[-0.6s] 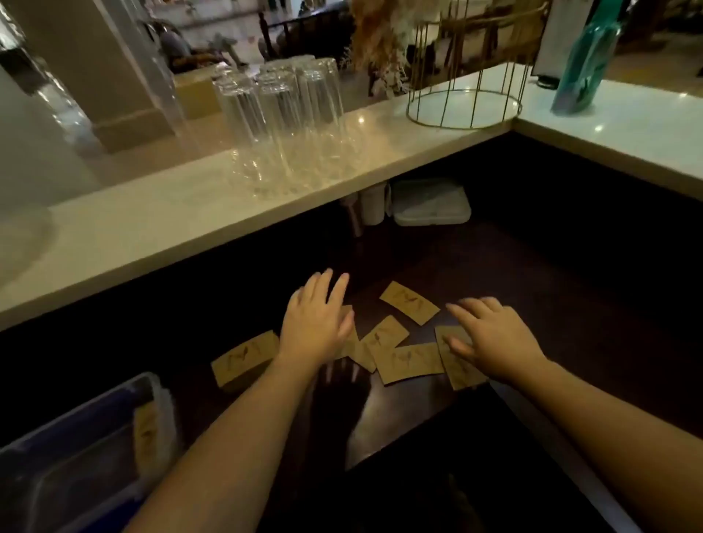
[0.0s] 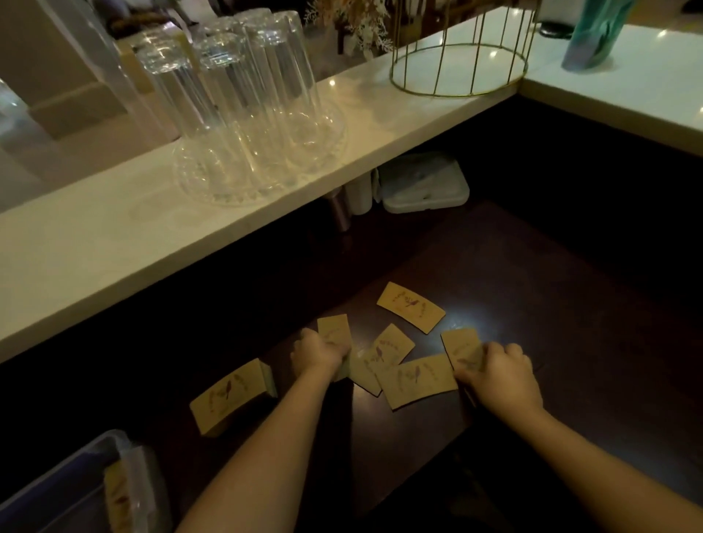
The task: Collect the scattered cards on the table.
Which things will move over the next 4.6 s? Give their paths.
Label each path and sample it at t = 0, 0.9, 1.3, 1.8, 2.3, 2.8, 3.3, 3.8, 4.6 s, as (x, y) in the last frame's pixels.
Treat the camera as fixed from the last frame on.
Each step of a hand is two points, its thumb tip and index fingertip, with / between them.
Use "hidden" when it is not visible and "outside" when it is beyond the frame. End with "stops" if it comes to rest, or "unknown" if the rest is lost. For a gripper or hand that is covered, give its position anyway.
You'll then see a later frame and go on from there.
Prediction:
brown printed card: (335, 339) (366, 405) (319, 424) hidden hidden hidden hidden hidden hidden
brown printed card: (465, 353) (374, 407) (337, 425) (349, 415) hidden hidden hidden hidden hidden
brown printed card: (417, 380) (417, 380) (416, 380) (427, 371) (367, 430) (329, 427) hidden hidden hidden
brown printed card: (387, 349) (387, 349) (387, 349) (387, 349) (377, 359) (383, 348) (363, 419) (324, 419) hidden
brown printed card: (411, 307) (411, 307) (411, 307) (411, 307) (411, 307) (411, 307) (411, 307) (398, 306) (346, 438)
left hand: (345, 345)/(313, 341) (371, 398)/(378, 380) (326, 411)/(332, 397) (316, 381)/(355, 382) (366, 424)/(367, 400) (302, 397)/(333, 398) (372, 414)/(371, 390) (294, 386)/(328, 387) (358, 444)/(356, 404)
right hand: (454, 369)/(483, 355) (376, 403)/(389, 401) (406, 394)/(453, 361) (441, 333)/(428, 328) (380, 348)/(397, 333) (405, 327)/(399, 326) (371, 354)/(373, 343) (415, 311)/(416, 305) (348, 413)/(322, 385)

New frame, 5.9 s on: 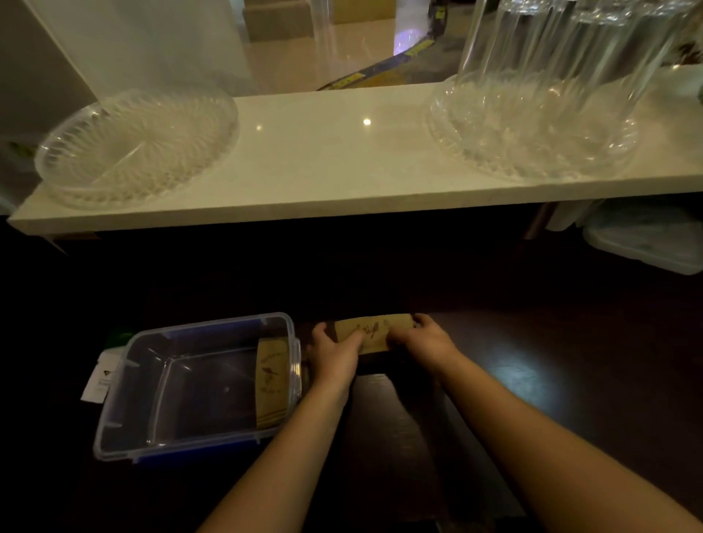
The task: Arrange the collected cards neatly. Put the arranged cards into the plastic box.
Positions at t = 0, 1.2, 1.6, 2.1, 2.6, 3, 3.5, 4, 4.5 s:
thick stack of brown cards: (372, 335) (405, 383) (404, 381) (412, 380) (308, 417) (188, 363) (228, 376) (235, 375) (238, 378)
left hand: (358, 334)/(325, 322) (392, 412)/(373, 351) (388, 408)/(370, 350) (403, 424)/(391, 392) (286, 433)/(299, 391) (180, 361)/(191, 361) (219, 371)/(222, 367) (227, 368)/(228, 365) (230, 367)/(232, 369)
right hand: (388, 338)/(401, 319) (421, 416)/(427, 350) (423, 412)/(426, 348) (423, 394)/(423, 335) (303, 443)/(322, 336) (226, 383)/(268, 314) (279, 382)/(307, 347) (281, 385)/(304, 353) (284, 393)/(308, 358)

